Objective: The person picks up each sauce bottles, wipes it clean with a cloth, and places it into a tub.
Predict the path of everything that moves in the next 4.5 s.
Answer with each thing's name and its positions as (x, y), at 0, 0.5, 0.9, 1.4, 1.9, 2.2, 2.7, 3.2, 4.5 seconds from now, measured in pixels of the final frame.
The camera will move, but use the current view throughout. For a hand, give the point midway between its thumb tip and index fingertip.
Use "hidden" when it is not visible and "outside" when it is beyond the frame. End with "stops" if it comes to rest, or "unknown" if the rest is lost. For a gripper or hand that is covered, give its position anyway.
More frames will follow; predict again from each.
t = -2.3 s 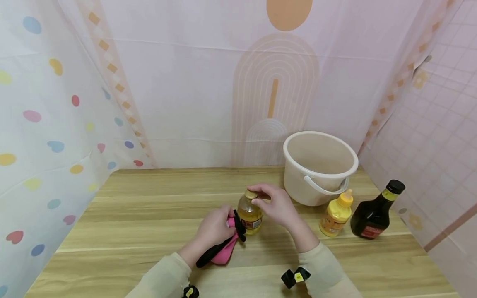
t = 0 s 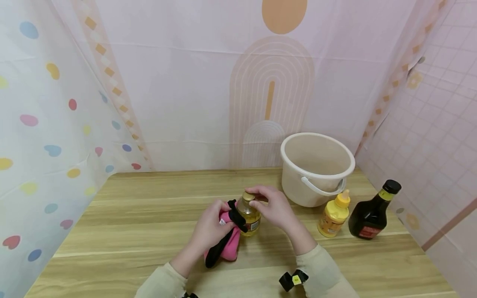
pink and black cloth: (229, 234) (227, 241) (227, 243) (226, 242) (219, 242) (214, 238) (214, 227) (219, 221) (229, 221)
left hand: (222, 217) (221, 221) (221, 223) (222, 224) (217, 222) (213, 218) (212, 209) (217, 203) (225, 208)

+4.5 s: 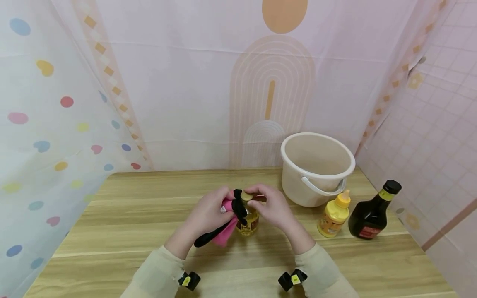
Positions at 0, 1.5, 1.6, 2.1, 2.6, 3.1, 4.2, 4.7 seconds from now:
pink and black cloth: (229, 221) (222, 242) (223, 241) (221, 242) (227, 219) (231, 222) (226, 231) (223, 238)
left hand: (225, 208) (219, 222) (219, 222) (217, 223) (222, 202) (227, 207) (220, 216) (220, 220)

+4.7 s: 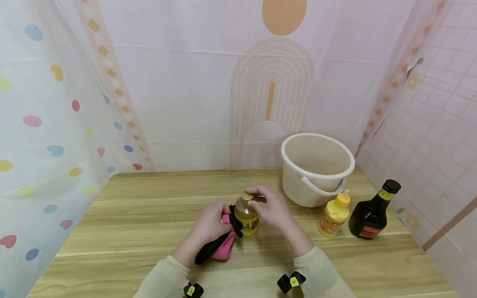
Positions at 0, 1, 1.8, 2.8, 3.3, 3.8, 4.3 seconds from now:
pink and black cloth: (224, 238) (223, 241) (219, 245) (208, 245) (206, 244) (205, 242) (207, 238)
clear oil bottle with gold cap: (247, 214) (247, 215) (247, 215) (247, 215) (247, 215) (252, 215) (269, 188)
left hand: (221, 220) (221, 226) (216, 227) (211, 229) (210, 229) (210, 228) (212, 227)
right hand: (236, 197) (236, 197) (237, 197) (232, 198) (231, 199) (239, 197) (259, 171)

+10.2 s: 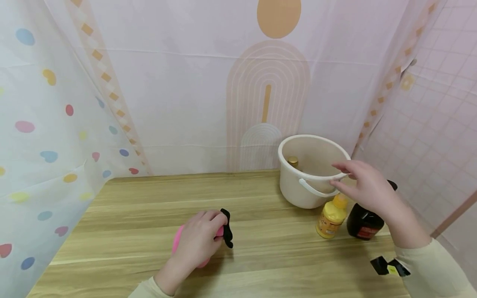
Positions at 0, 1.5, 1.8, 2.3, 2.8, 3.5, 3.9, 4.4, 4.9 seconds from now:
pink and black cloth: (204, 240) (209, 238) (209, 238) (212, 236) (213, 234) (219, 231) (219, 230) (222, 224) (230, 214)
yellow squeeze bottle: (332, 218) (329, 218) (319, 218) (287, 214) (267, 213) (252, 215) stops
left hand: (211, 229) (213, 227) (214, 227) (216, 224) (215, 223) (218, 219) (217, 218) (220, 212) (227, 203)
right hand: (319, 174) (322, 202) (310, 202) (278, 198) (256, 198) (240, 200) (238, 200) (241, 197) (242, 198)

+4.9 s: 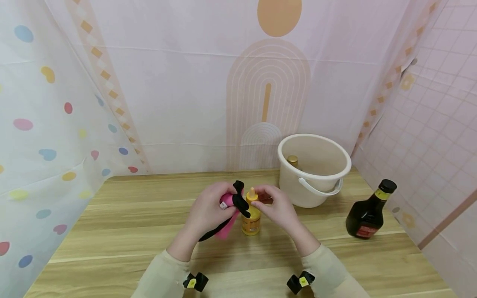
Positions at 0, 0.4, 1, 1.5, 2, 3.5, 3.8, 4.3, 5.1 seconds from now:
pink and black cloth: (230, 213) (236, 216) (228, 238) (229, 238) (224, 222) (237, 231) (237, 231) (236, 236) (234, 239)
left hand: (227, 202) (234, 205) (227, 223) (226, 225) (223, 210) (230, 216) (230, 216) (227, 220) (226, 224)

